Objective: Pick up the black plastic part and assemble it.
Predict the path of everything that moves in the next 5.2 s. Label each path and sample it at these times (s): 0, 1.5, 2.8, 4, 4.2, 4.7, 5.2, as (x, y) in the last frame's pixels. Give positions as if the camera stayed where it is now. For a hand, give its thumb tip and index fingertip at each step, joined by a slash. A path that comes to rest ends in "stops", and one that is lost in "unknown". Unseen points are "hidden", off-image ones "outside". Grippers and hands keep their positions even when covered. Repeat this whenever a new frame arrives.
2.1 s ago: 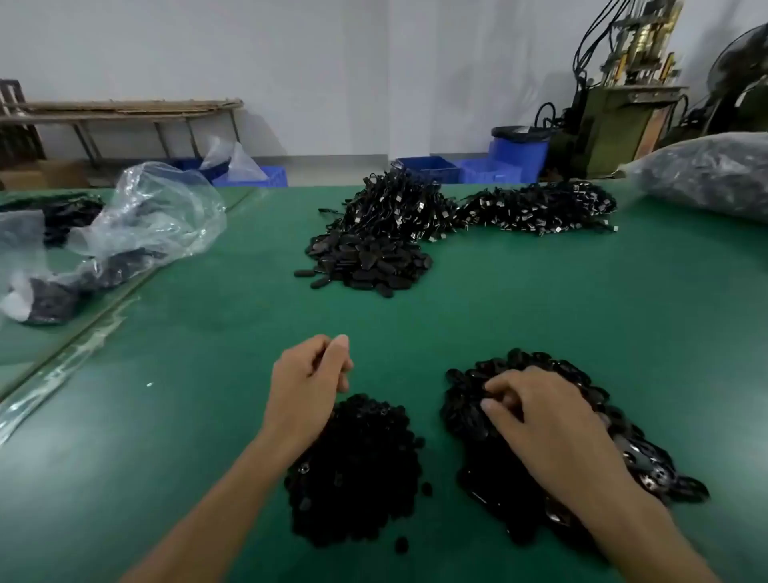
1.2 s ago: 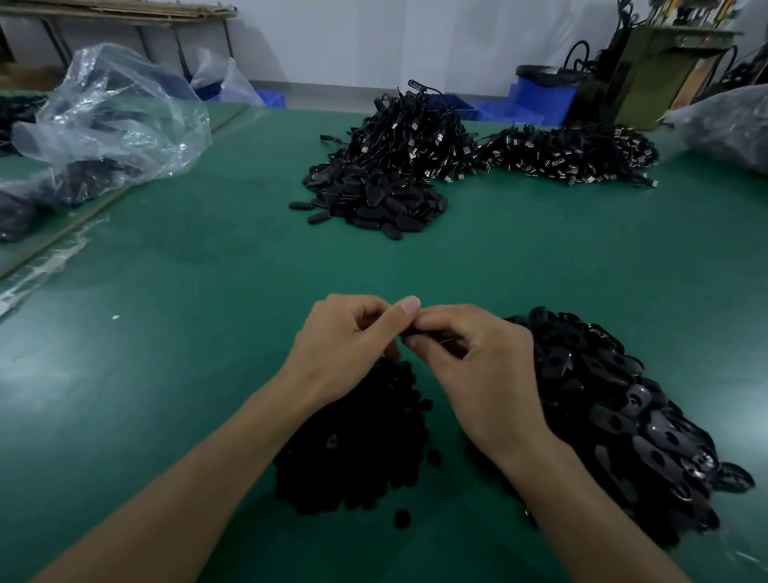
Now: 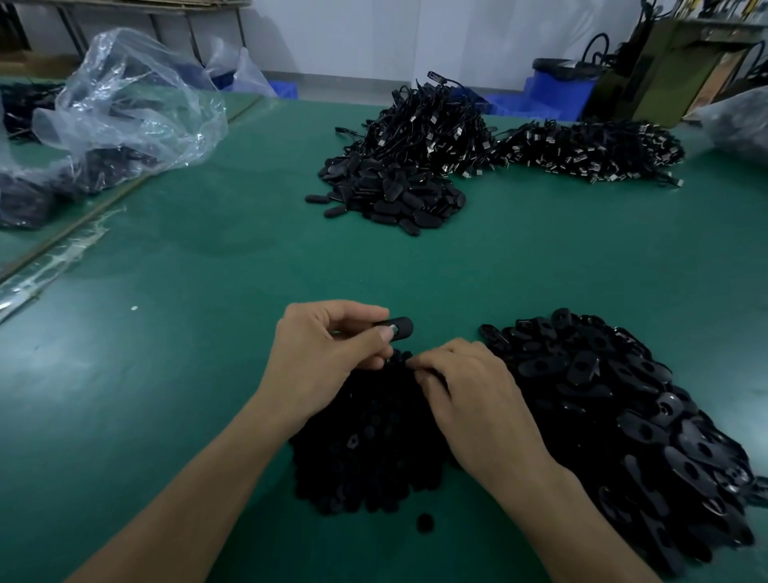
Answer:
black oval plastic shell: (392, 328) (394, 335) (415, 353) (417, 341) (419, 341) (420, 346) (334, 275)
left hand: (384, 334)/(386, 317) (383, 334)/(396, 323) (411, 359)/(430, 347) (422, 348)/(419, 327) (417, 350)/(421, 327) (421, 355)/(428, 335) (328, 275)/(326, 264)
right hand: (420, 364)/(406, 360) (428, 358)/(415, 352) (426, 361)/(461, 364) (424, 353)/(423, 337) (426, 354)/(426, 344) (428, 356)/(433, 354) (481, 348)/(483, 317)

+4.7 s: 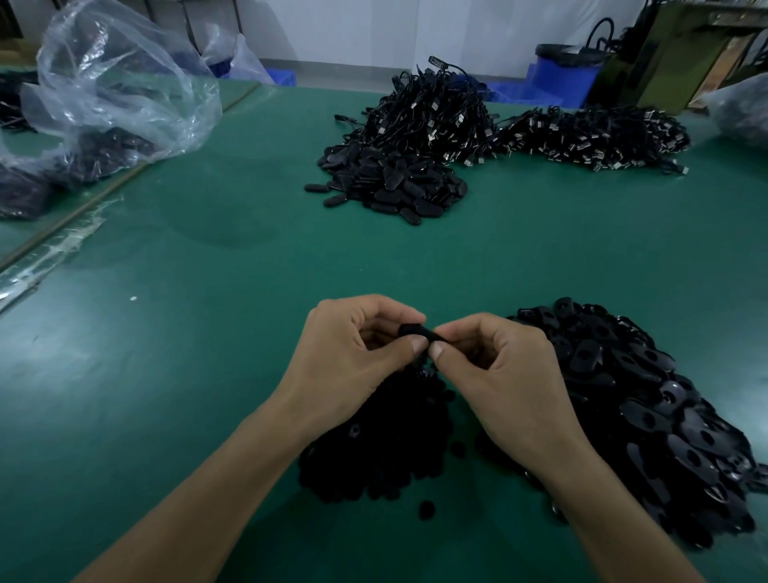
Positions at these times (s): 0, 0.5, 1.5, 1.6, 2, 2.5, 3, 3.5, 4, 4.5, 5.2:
black oval plastic shell: (421, 334) (335, 264) (337, 277) (337, 279) stops
black oval plastic shell: hidden hidden (501, 328) (468, 327) (441, 340) (422, 334) (416, 321) (393, 295) (401, 307) (394, 306) (415, 323)
left hand: (423, 343)/(430, 323) (328, 264)/(326, 253) (386, 281)/(385, 286) (416, 291)/(409, 304) (426, 327)/(428, 327) (410, 320)/(414, 323) (423, 324)/(423, 332) (388, 308)/(410, 306) (390, 315)/(405, 298) (390, 304)/(402, 286) (407, 326)/(416, 318)
right hand: (430, 345)/(434, 343) (483, 336)/(485, 306) (496, 331)/(496, 321) (472, 333)/(470, 315) (451, 344)/(446, 309) (426, 348)/(427, 323) (430, 340)/(430, 336) (418, 371)/(414, 354) (404, 372)/(405, 363) (433, 355)/(425, 359) (439, 342)/(423, 328)

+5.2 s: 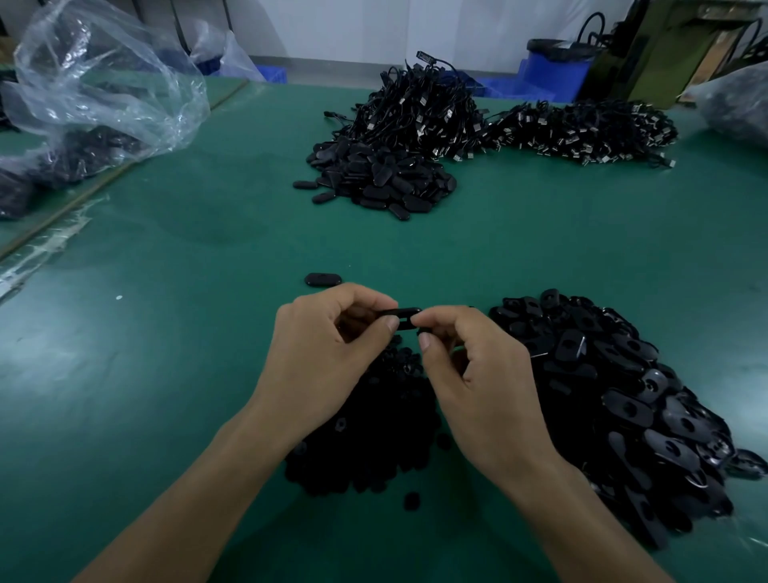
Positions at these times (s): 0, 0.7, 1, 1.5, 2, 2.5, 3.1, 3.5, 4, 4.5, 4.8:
black oval plastic shell: (400, 317) (402, 323) (405, 325) (405, 329) (414, 334) (414, 325) (403, 331) (400, 330) (408, 328) stops
left hand: (392, 320)/(400, 312) (392, 324)/(405, 314) (399, 329)/(415, 321) (398, 331)/(417, 322) (405, 339)/(424, 324) (403, 333)/(425, 318) (405, 345)/(412, 325) (397, 339)/(410, 326) (411, 333)/(409, 312) (404, 332)/(406, 310) (413, 334)/(414, 314)
right hand: (424, 336)/(408, 322) (418, 342)/(412, 318) (417, 342)/(410, 333) (421, 341)/(408, 333) (422, 345)/(463, 362) (423, 338)/(466, 366) (422, 340)/(434, 353) (419, 342)/(415, 352) (422, 337)/(409, 310) (413, 339)/(416, 329) (418, 343)/(423, 337)

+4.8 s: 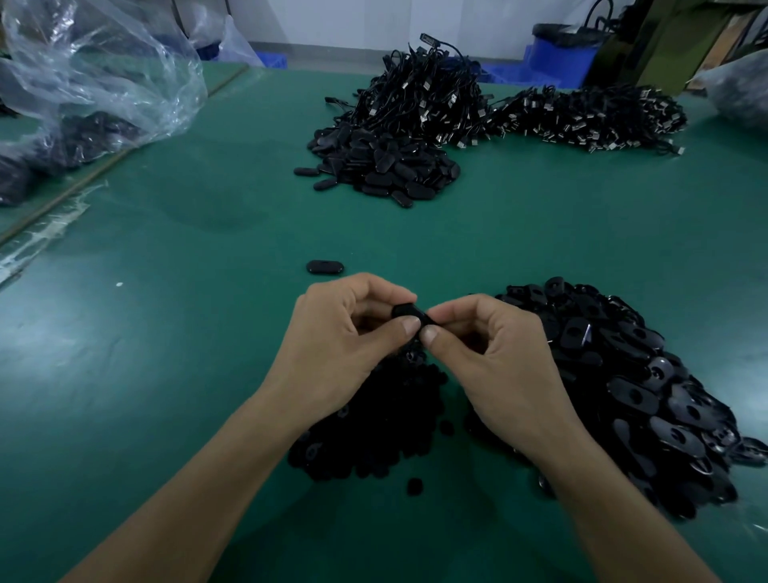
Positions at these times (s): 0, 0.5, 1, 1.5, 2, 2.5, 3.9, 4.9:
black oval plastic shell: (413, 315) (415, 317) (364, 266) (336, 269) (339, 272) stops
black oval plastic shell: hidden hidden hidden hidden (443, 313) (405, 321) (385, 312) (398, 319)
left hand: (416, 321)/(417, 301) (417, 325)/(419, 310) (362, 265)/(355, 259) (334, 260)/(327, 257) (388, 252)/(384, 285) (394, 312)/(401, 307) (368, 309)/(375, 301) (388, 318)/(406, 304)
right hand: (421, 330)/(427, 323) (426, 329)/(428, 326) (444, 332)/(448, 297) (473, 336)/(478, 319) (442, 310)/(450, 317) (413, 347)/(413, 308) (401, 360)/(400, 362) (414, 337)/(408, 336)

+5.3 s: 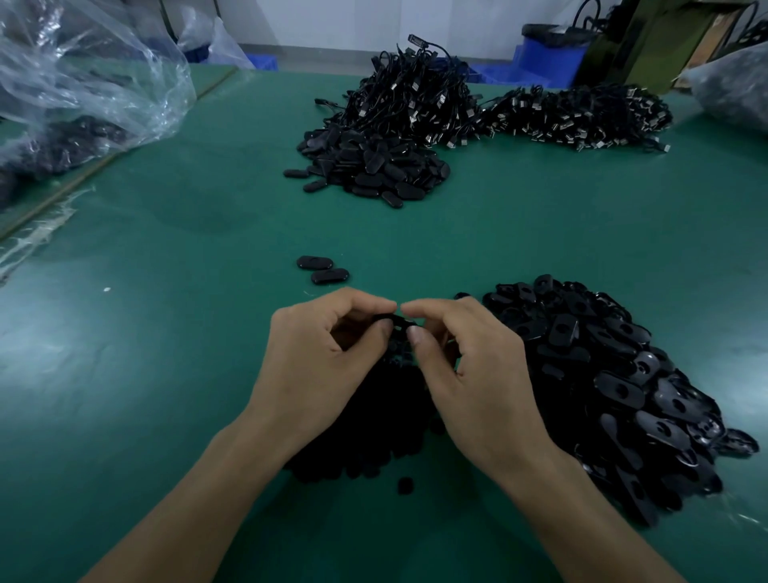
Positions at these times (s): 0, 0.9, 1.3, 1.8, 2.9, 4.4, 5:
black oval plastic shell: (395, 322) (400, 332) (396, 335) (398, 327) (399, 341) (400, 327) (406, 333)
left hand: (386, 323)/(402, 308) (394, 334)/(413, 317) (393, 341)/(413, 319) (391, 339)/(409, 304) (393, 347)/(415, 329) (404, 335)/(408, 304) (403, 341)/(397, 309)
right hand: (414, 329)/(399, 315) (408, 340)/(446, 341) (407, 341)/(447, 347) (414, 332)/(454, 348) (416, 342)/(452, 347) (417, 331)/(404, 309) (408, 349)/(413, 339)

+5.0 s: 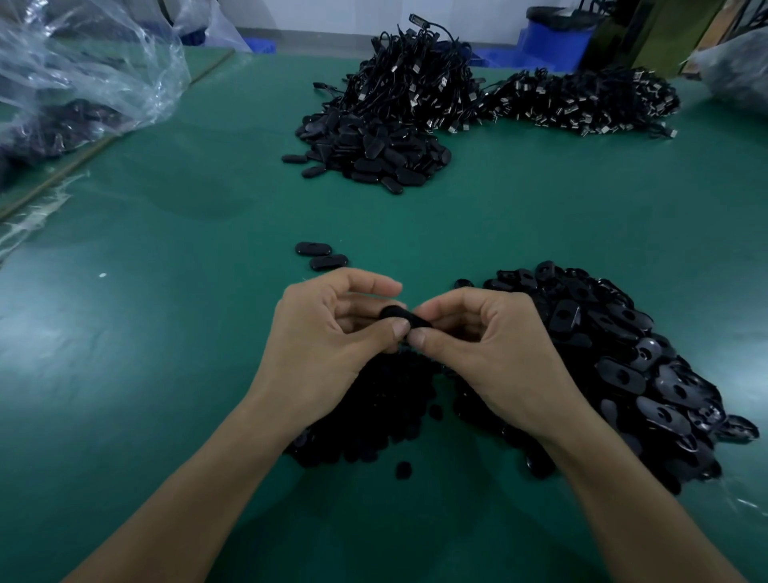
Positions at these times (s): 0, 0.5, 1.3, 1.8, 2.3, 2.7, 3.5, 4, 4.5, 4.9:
black oval plastic shell: (404, 317) (401, 317) (398, 316) (337, 246) (334, 250) (329, 251) (316, 252) (316, 252) hidden hidden
black oval plastic shell: hidden hidden hidden hidden hidden (476, 285) (410, 304) (394, 291) (377, 289) (376, 289)
left hand: (402, 326)/(396, 294) (404, 327)/(402, 299) (402, 323)/(402, 299) (334, 237)/(323, 216) (336, 241)/(325, 238) (379, 233)/(380, 237) (399, 307)/(404, 290) (382, 289)/(384, 273) (364, 283)/(366, 267) (366, 286)/(369, 268)
right hand: (407, 334)/(412, 323) (409, 330)/(411, 324) (412, 323)/(404, 313) (485, 318)/(489, 298) (499, 303)/(500, 307) (483, 285)/(468, 266) (420, 307)/(425, 288) (407, 325)/(414, 299) (391, 349)/(393, 348) (409, 328)/(403, 336)

